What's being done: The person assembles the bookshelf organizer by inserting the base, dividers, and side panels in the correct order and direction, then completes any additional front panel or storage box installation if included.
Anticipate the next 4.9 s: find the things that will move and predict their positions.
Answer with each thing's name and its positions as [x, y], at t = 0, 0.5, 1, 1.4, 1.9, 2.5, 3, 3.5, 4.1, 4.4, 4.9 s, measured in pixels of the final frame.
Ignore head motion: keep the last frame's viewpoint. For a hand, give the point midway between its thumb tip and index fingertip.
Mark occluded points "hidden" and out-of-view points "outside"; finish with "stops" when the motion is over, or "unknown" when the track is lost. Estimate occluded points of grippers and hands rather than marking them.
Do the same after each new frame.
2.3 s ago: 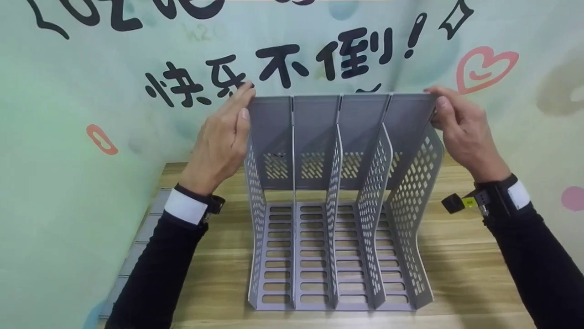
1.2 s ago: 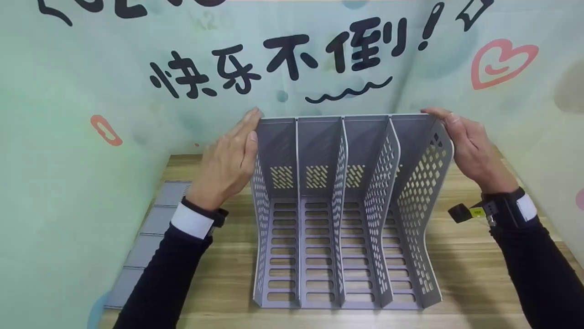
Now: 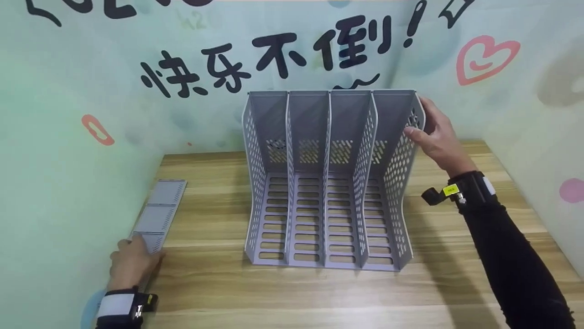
long narrow gray front panel: [151, 238] [152, 237] [152, 236] [141, 191] [238, 161] [293, 191] [327, 227] [334, 235] [333, 240] stops
right hand: [404, 106] [401, 101] [432, 97] [391, 131] [284, 209] [361, 183] [400, 207] [405, 222] [403, 228] stops

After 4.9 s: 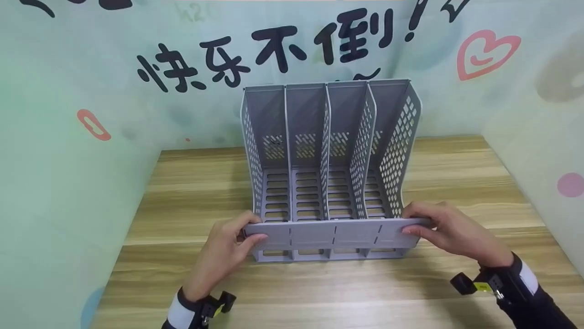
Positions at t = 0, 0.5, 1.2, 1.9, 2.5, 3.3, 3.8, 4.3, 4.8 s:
long narrow gray front panel: [335, 235] [334, 235] [333, 237] [330, 237] [327, 238] [329, 240] [329, 239] [331, 241] [330, 251]
left hand: [264, 226] [264, 227] [262, 228] [261, 227] [258, 227] [257, 226] [240, 227] [247, 214] [251, 214]
right hand: [403, 224] [401, 225] [397, 227] [394, 229] [374, 230] [300, 228] [298, 229] stops

